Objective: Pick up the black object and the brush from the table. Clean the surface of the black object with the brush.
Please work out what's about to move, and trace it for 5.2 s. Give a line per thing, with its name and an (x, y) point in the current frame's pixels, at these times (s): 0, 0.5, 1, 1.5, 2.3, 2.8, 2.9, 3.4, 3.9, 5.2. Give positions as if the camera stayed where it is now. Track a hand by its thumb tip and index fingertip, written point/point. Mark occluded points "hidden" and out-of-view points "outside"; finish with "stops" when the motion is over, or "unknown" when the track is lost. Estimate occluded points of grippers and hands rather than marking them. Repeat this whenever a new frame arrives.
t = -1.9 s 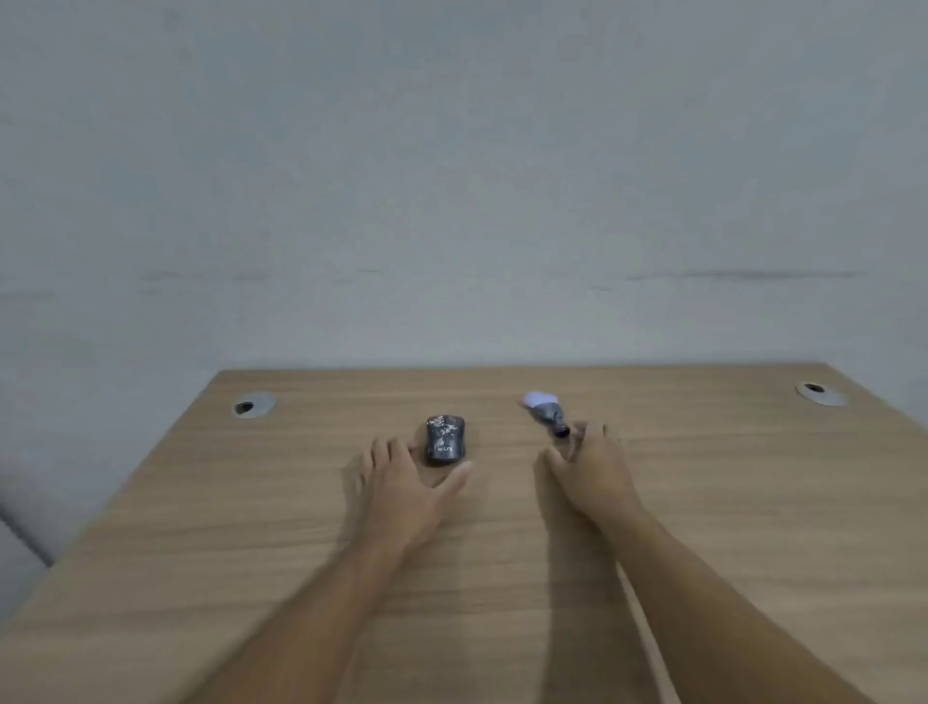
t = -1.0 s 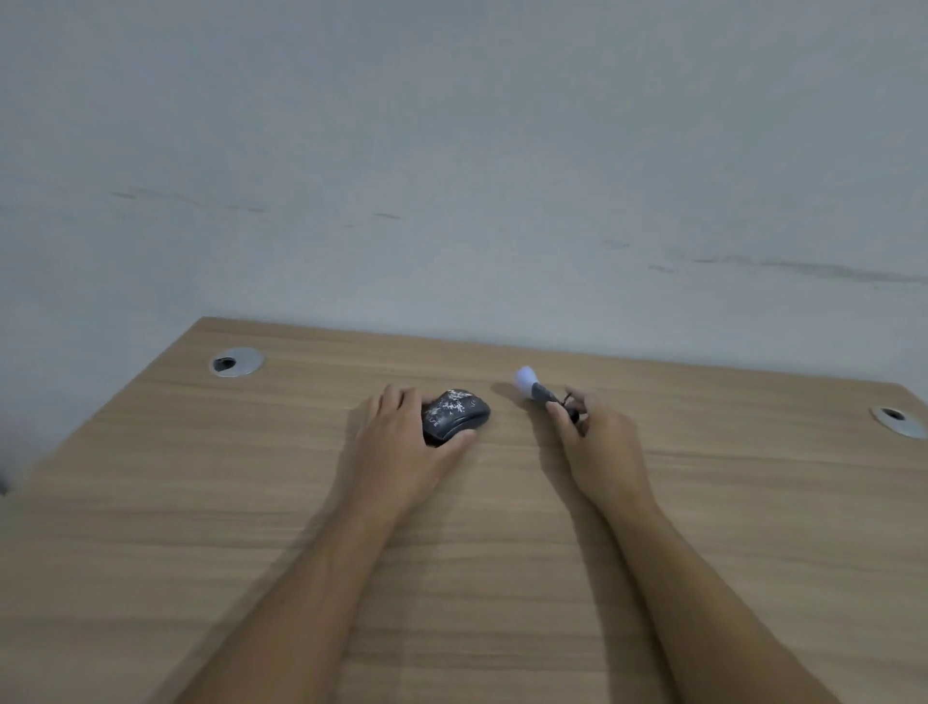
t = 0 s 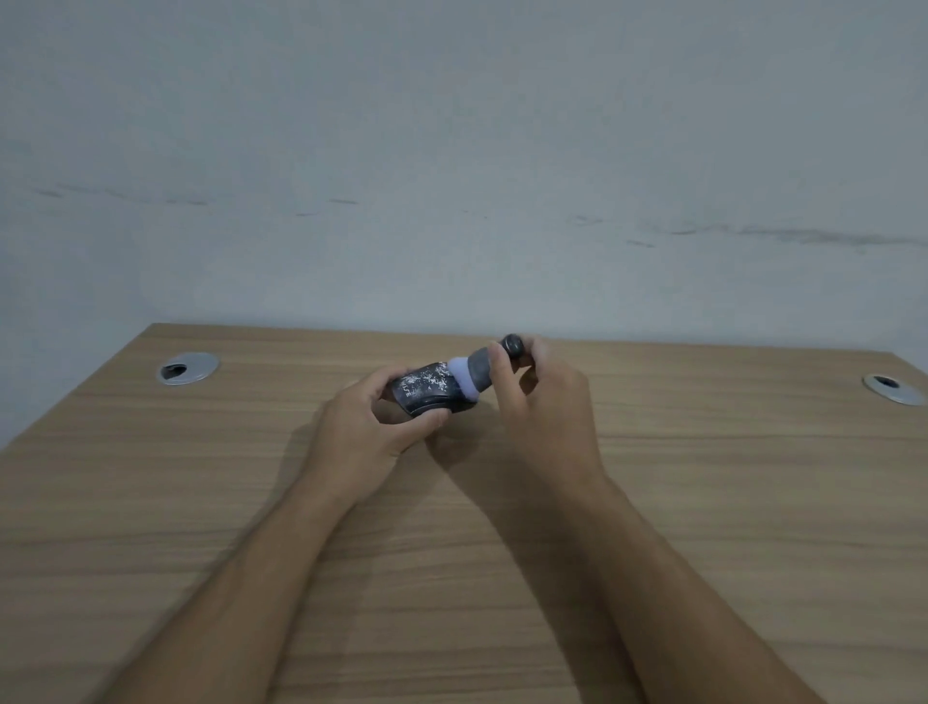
gray brush with lavender bristles: (484, 366) (488, 371) (493, 378) (506, 371) (490, 373) (493, 374) (502, 370) (508, 370) (502, 367) (477, 355)
right hand: (501, 352)/(501, 360) (504, 354)/(503, 364) (505, 360)/(503, 366) (518, 350)/(517, 355) (502, 356)/(501, 366) (505, 354)/(505, 365) (518, 348)/(515, 356) (523, 347)/(520, 354) (521, 340)/(520, 353) (495, 329)/(495, 335)

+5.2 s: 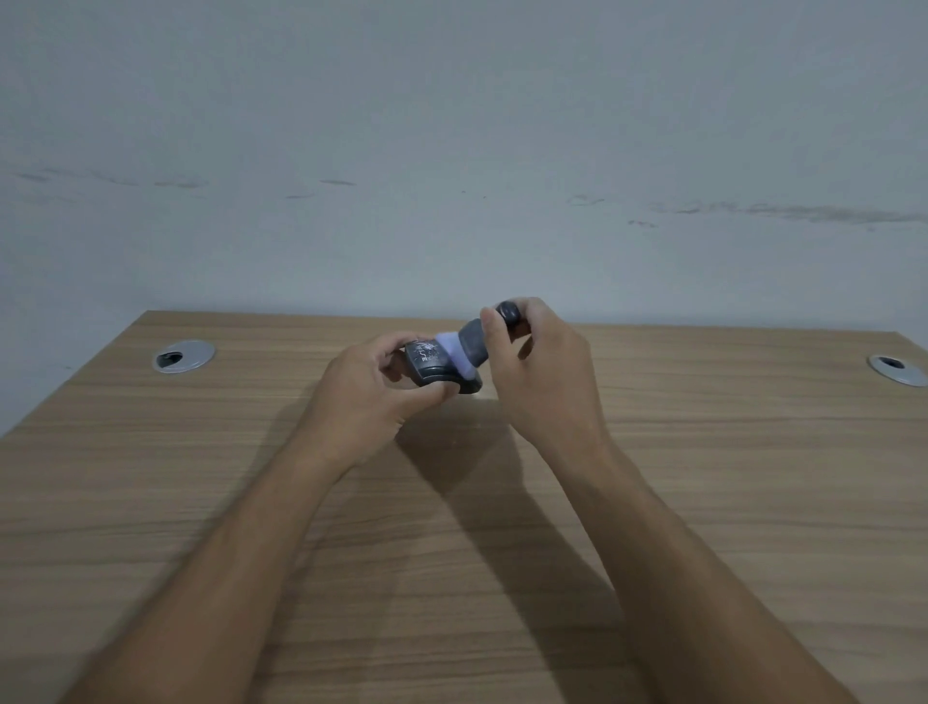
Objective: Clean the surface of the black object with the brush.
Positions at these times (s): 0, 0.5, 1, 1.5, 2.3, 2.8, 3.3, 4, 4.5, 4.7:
black computer mouse: (438, 364) (434, 357) (428, 361) (418, 356) (444, 366) (445, 359) (423, 344) (419, 346) (439, 358) (431, 372)
gray brush with lavender bristles: (477, 340) (470, 332) (449, 325) (449, 329) (478, 312) (469, 312) (439, 322) (465, 328) (472, 317) (444, 329)
left hand: (450, 390)/(440, 355) (456, 380)/(440, 344) (458, 375)/(434, 346) (447, 370)/(432, 351) (445, 386)/(450, 330) (445, 382)/(442, 332) (447, 359)/(419, 344) (438, 360)/(421, 351) (454, 387)/(441, 338) (445, 388)/(427, 363)
right hand: (495, 313)/(495, 319) (492, 306)/(493, 314) (472, 299)/(473, 309) (471, 307)/(474, 316) (501, 284)/(502, 301) (496, 285)/(495, 300) (468, 296)/(466, 305) (480, 315)/(480, 321) (486, 303)/(486, 308) (465, 306)/(465, 311)

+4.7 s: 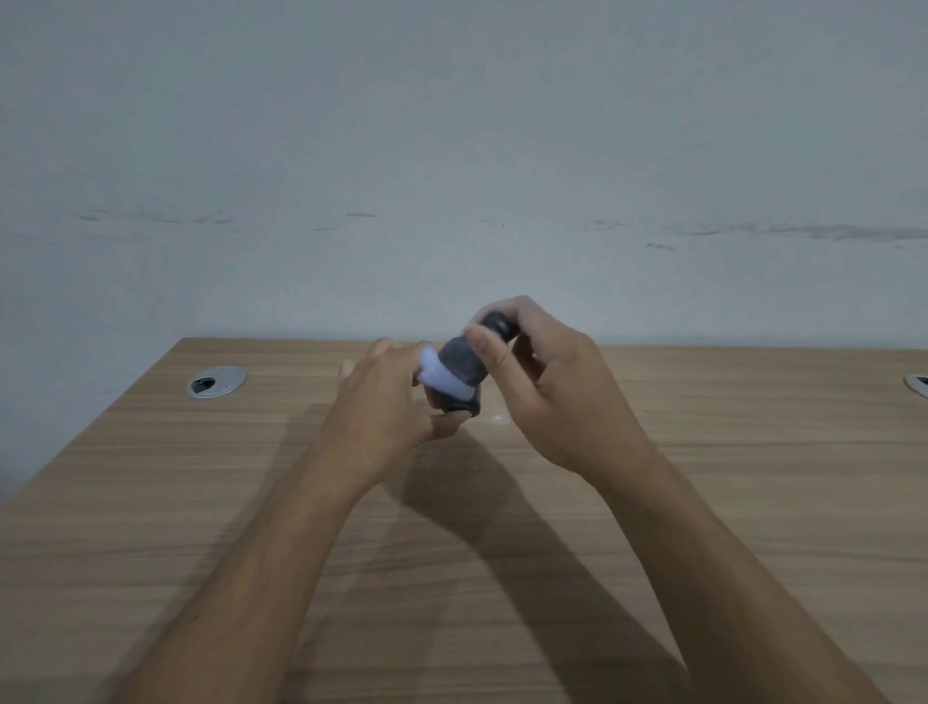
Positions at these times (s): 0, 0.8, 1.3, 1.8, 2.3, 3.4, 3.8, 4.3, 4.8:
black computer mouse: (452, 398) (460, 370) (455, 356) (452, 361) (464, 374) (439, 385) (471, 384) (442, 362) (434, 356)
gray brush with lavender bristles: (465, 357) (521, 346) (527, 345) (523, 347) (528, 341) (462, 364) (498, 340) (477, 355) (491, 346)
left hand: (466, 413)/(448, 389) (463, 394)/(448, 352) (455, 383)/(443, 340) (457, 389)/(443, 343) (458, 408)/(460, 345) (456, 408)/(438, 369) (467, 415)/(479, 359) (449, 377)/(443, 347) (441, 360)/(437, 351)
right hand: (486, 334)/(486, 339) (545, 322)/(542, 336) (550, 323)/(549, 338) (543, 326)/(540, 341) (550, 321)/(547, 336) (476, 343)/(479, 348) (513, 327)/(513, 334) (494, 337)/(489, 343) (507, 328)/(501, 336)

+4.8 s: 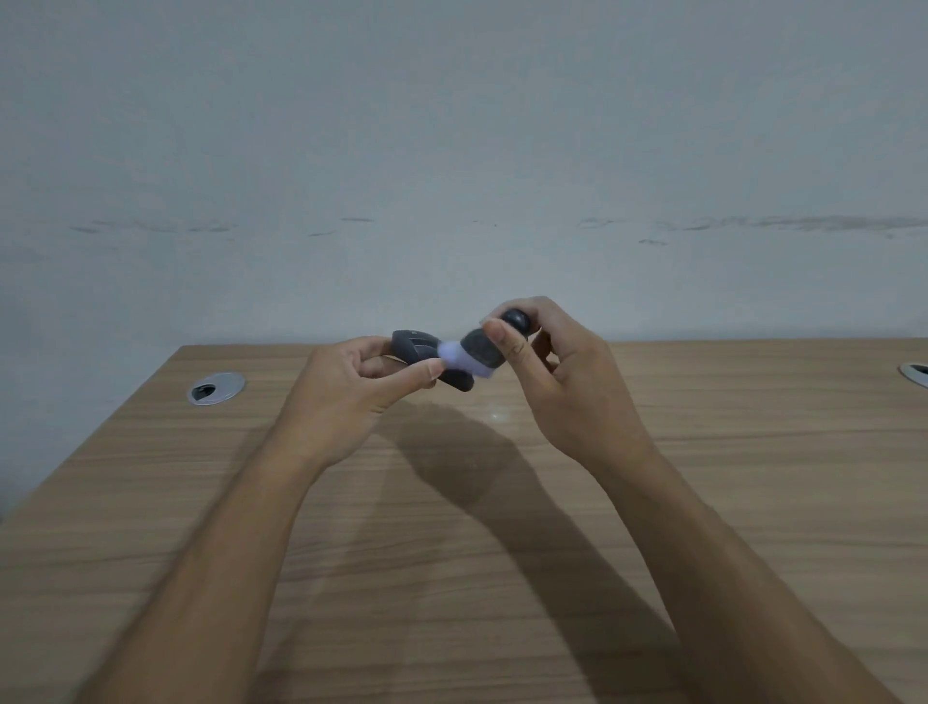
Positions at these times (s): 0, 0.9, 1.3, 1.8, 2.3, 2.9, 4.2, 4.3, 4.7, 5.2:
black computer mouse: (429, 357) (485, 386) (472, 377) (468, 371) (457, 357) (449, 360) (450, 359) (446, 356) (463, 374) (461, 380)
gray brush with lavender bristles: (484, 345) (505, 334) (501, 338) (521, 336) (527, 357) (523, 340) (487, 339) (508, 343) (498, 349) (476, 334)
left hand: (436, 360)/(432, 352) (484, 423)/(492, 378) (464, 410)/(471, 364) (457, 402)/(479, 339) (456, 383)/(455, 343) (443, 386)/(443, 349) (446, 386)/(443, 341) (443, 385)/(440, 339) (463, 398)/(467, 361) (462, 409)/(456, 378)
right hand: (500, 328)/(495, 335) (519, 315)/(518, 322) (519, 311)/(517, 323) (539, 309)/(534, 324) (540, 330)/(541, 344) (547, 318)/(541, 338) (511, 313)/(510, 330) (529, 312)/(531, 331) (512, 320)/(519, 337) (493, 314)/(497, 324)

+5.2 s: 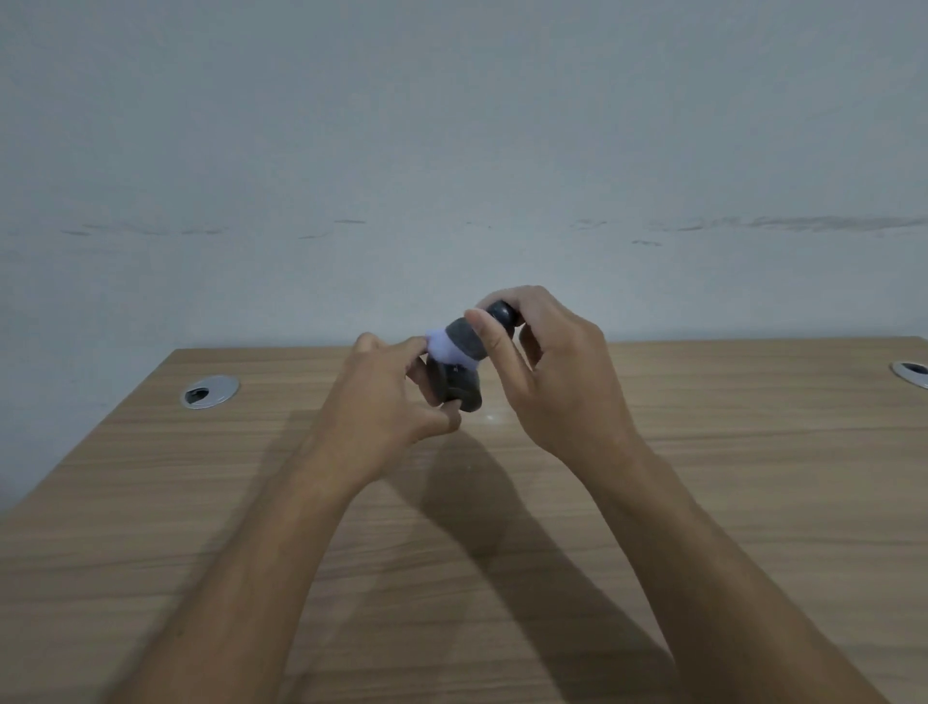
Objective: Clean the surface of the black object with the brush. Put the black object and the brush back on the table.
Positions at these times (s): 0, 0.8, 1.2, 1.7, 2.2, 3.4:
black computer mouse: (455, 382) (441, 372) (440, 365) (439, 365) (444, 362) (433, 410)
gray brush with lavender bristles: (470, 335) (463, 368) (498, 352) (500, 352) (515, 341) (506, 400)
left hand: (456, 411)/(450, 380) (454, 404)/(450, 364) (439, 396)/(426, 352) (440, 387)/(431, 367) (447, 384)/(427, 355) (457, 429)/(407, 414)
right hand: (486, 316)/(490, 325) (467, 338)/(475, 350) (513, 323)/(519, 345) (514, 322)/(522, 345) (529, 320)/(533, 339) (495, 421)/(488, 391)

